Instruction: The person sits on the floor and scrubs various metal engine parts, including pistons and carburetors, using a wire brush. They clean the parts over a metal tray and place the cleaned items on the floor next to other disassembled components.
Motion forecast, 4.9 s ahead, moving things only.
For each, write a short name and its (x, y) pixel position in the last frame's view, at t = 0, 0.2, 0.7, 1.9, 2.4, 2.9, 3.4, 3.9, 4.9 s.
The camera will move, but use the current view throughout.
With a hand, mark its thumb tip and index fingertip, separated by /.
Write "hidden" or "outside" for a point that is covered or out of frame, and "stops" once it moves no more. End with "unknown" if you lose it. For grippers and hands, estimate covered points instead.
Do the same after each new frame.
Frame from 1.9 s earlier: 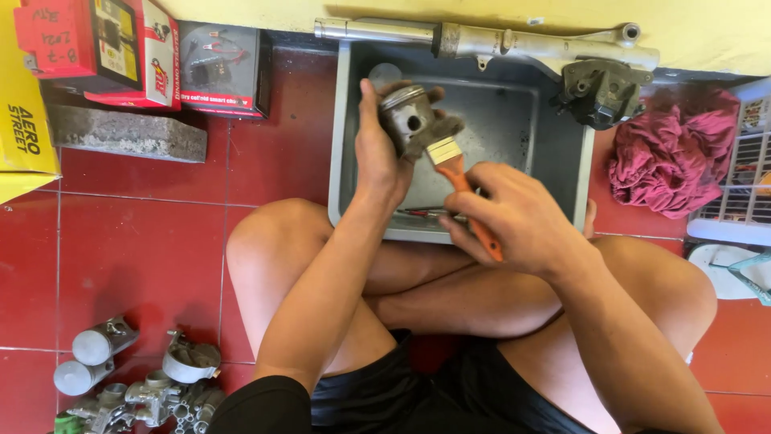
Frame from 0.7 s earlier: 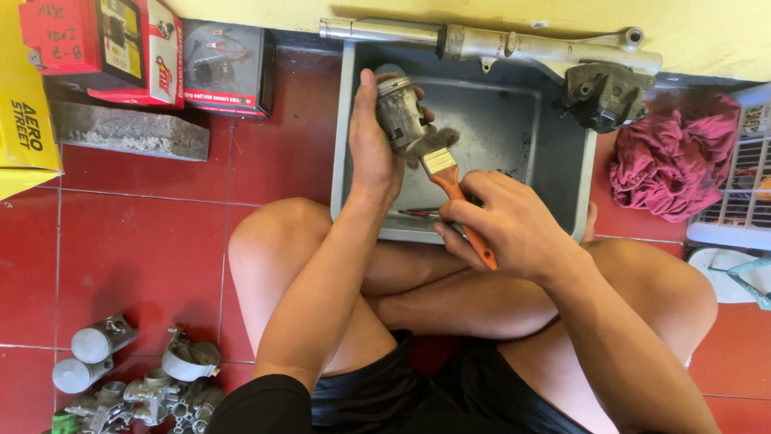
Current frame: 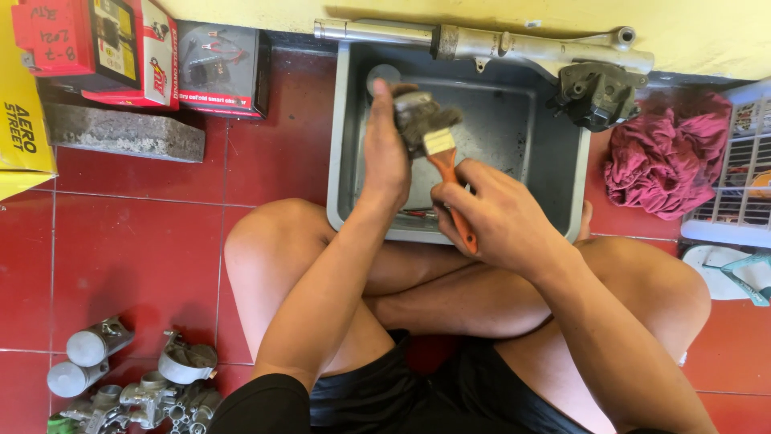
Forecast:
orange-handled brush: (448, 176) (456, 180) (446, 179) (439, 182) (453, 166) (470, 178) (421, 178) (444, 193) (508, 143)
stained metal piston: (414, 121) (401, 104) (401, 112) (396, 112) (422, 141) (385, 110) (402, 123) (421, 130) (399, 117)
left hand: (375, 86)/(420, 93) (360, 78)/(404, 74) (367, 79)/(398, 91) (357, 82)/(394, 84) (408, 91)/(432, 87) (344, 73)/(396, 82) (364, 89)/(412, 99) (381, 95)/(440, 109) (355, 69)/(413, 80)
right hand: (444, 202)/(442, 199) (449, 214)/(450, 203) (437, 214)/(441, 203) (426, 217)/(434, 207) (431, 201)/(438, 188) (453, 208)/(456, 203) (407, 195)/(407, 198) (413, 166)/(412, 173) (508, 152)/(512, 136)

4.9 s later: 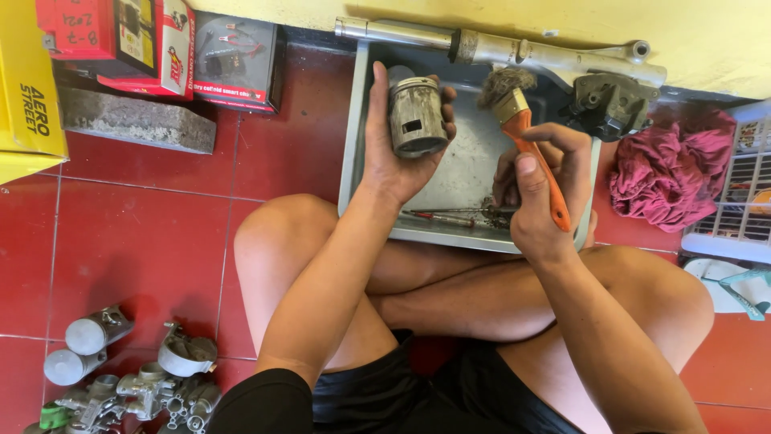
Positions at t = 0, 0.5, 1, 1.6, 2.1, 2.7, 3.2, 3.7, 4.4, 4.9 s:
orange-handled brush: (529, 147) (479, 178) (479, 181) (481, 189) (500, 176) (452, 177) (496, 162) (492, 169) (543, 156) (530, 148)
stained metal piston: (417, 117) (418, 127) (412, 123) (416, 131) (411, 123) (408, 115) (406, 122) (428, 139) (470, 146) (482, 159)
left hand: (377, 68)/(432, 82) (405, 85)/(422, 81) (400, 88)/(407, 77) (407, 93)/(408, 83) (402, 84)/(397, 80) (393, 76)/(387, 77) (381, 76)/(391, 79) (409, 89)/(426, 90) (488, 176)/(473, 73) (495, 184)/(489, 80)
right hand: (530, 156)/(533, 141) (465, 194)/(470, 186) (470, 196)/(466, 196) (474, 208)/(473, 204) (495, 202)/(495, 190) (437, 195)/(440, 192) (483, 168)/(477, 172) (486, 175)/(478, 197) (527, 150)/(522, 148) (504, 151)/(500, 164)

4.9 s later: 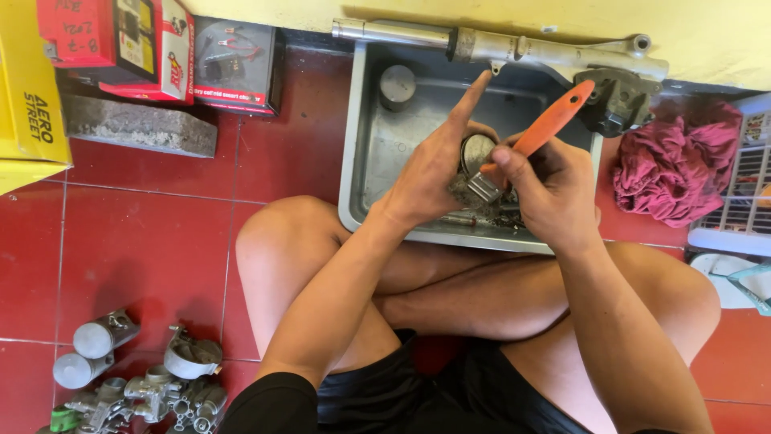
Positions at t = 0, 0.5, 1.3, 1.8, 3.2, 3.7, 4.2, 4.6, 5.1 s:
orange-handled brush: (525, 145) (549, 137) (557, 119) (605, 117) (488, 153) (512, 146) (461, 140) (455, 138) (413, 258)
stained metal piston: (478, 157) (480, 163) (478, 161) (442, 131) (433, 119) (432, 122) (433, 91) stops
left hand: (492, 181)/(482, 77) (496, 190)/(487, 75) (492, 187)/(476, 69) (464, 110)/(432, 51) (402, 87)/(437, 101) (454, 142)/(430, 95) (442, 137)/(417, 98) (443, 134)/(412, 100) (326, 273)/(321, 238)
right hand: (500, 148)/(496, 161) (492, 151)/(498, 140) (498, 144)/(514, 120) (549, 120)/(552, 120) (469, 147)/(481, 142) (499, 156)/(487, 121) (432, 152)/(451, 98) (439, 150)/(444, 105) (391, 222)/(380, 226)

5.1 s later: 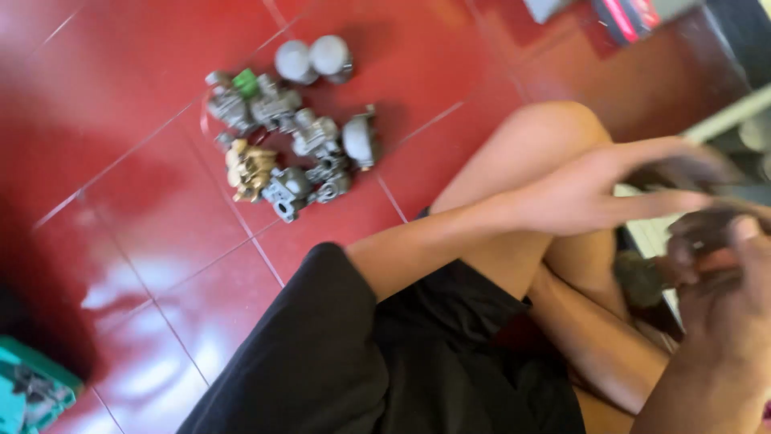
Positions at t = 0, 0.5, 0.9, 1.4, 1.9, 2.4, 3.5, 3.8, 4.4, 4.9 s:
orange-handled brush: (699, 264) (366, 152) (385, 146) (391, 135) (627, 151) outside outside outside outside outside
light grey metal piston: (296, 61) (296, 61) (302, 60) (264, 69) (488, 72) outside outside outside outside outside
left hand: (695, 202)/(729, 175) (289, 126)/(273, 110) (328, 85)/(279, 40) (265, 66)/(249, 52) (479, 65)/(491, 60) outside outside outside outside outside
right hand: (744, 224)/(699, 214) (349, 104)/(349, 120) (369, 103)/(360, 108) (385, 86)/(371, 95) (755, 138)/(634, 130) outside outside outside outside outside

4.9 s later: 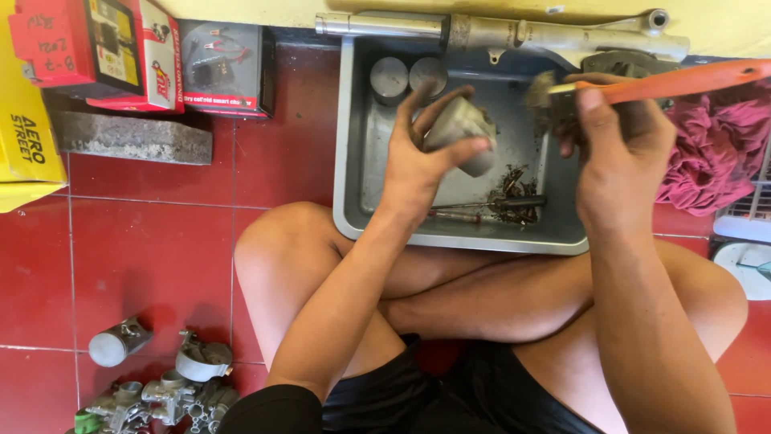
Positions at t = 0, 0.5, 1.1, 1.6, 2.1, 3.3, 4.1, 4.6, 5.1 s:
orange-handled brush: (632, 90) (589, 108) (498, 168) (495, 164) (485, 187) (541, 143) (503, 157) (494, 164) (555, 144)
light grey metal piston: (461, 135) (453, 137) (466, 158) (460, 154) (445, 139) (447, 127) (442, 135) (428, 123) (403, 117)
left hand: (482, 146)/(436, 83) (488, 152)/(456, 104) (500, 176)/(478, 131) (494, 171)/(477, 119) (478, 161)/(462, 121) (462, 123)/(446, 85) (411, 98)/(448, 95) (397, 92)/(425, 82) (360, 81)/(414, 92)
right hand: (587, 91)/(581, 87) (560, 113)/(585, 84) (489, 167)/(482, 150) (483, 164)/(476, 148) (469, 182)/(460, 170) (522, 140)/(534, 129) (486, 149)/(482, 137) (479, 164)/(473, 155) (543, 140)/(558, 134)

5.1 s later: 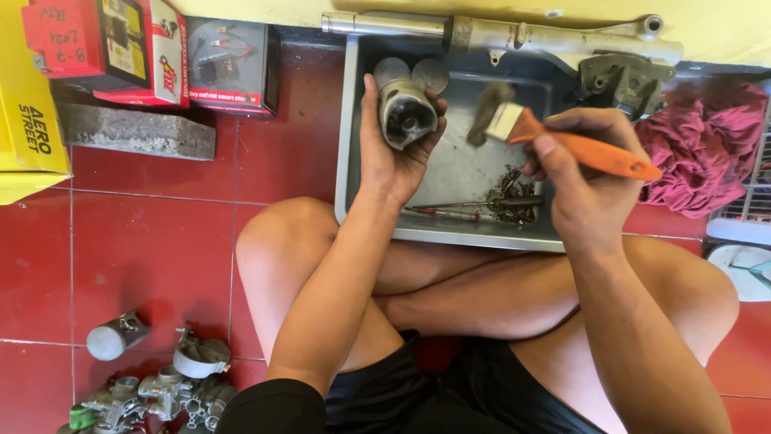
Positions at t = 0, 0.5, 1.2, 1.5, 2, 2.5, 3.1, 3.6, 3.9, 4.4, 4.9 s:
orange-handled brush: (554, 139) (483, 162) (471, 163) (539, 164) (544, 133) (547, 112) (605, 131) (468, 195) (494, 155) (514, 125) (461, 160)
light grey metal piston: (406, 113) (425, 126) (429, 125) (376, 91) (482, 165) (492, 171) (450, 126) (439, 140) (430, 141) (437, 125) (429, 134)
left hand: (366, 77)/(417, 89) (395, 105)/(422, 102) (396, 106)/(426, 104) (333, 70)/(360, 65) (495, 195)/(494, 138) (500, 200)/(504, 140) (448, 111)/(451, 83) (399, 97)/(452, 94) (389, 97)/(433, 88) (393, 98)/(432, 80) (374, 114)/(442, 92)
right hand: (543, 135)/(558, 130) (475, 156)/(475, 149) (457, 149)/(460, 146) (542, 158)/(548, 154) (507, 146)/(517, 133) (508, 133)/(522, 123) (563, 120)/(596, 112) (450, 193)/(450, 168) (477, 152)/(485, 133) (500, 124)/(506, 111) (450, 189)/(446, 168)

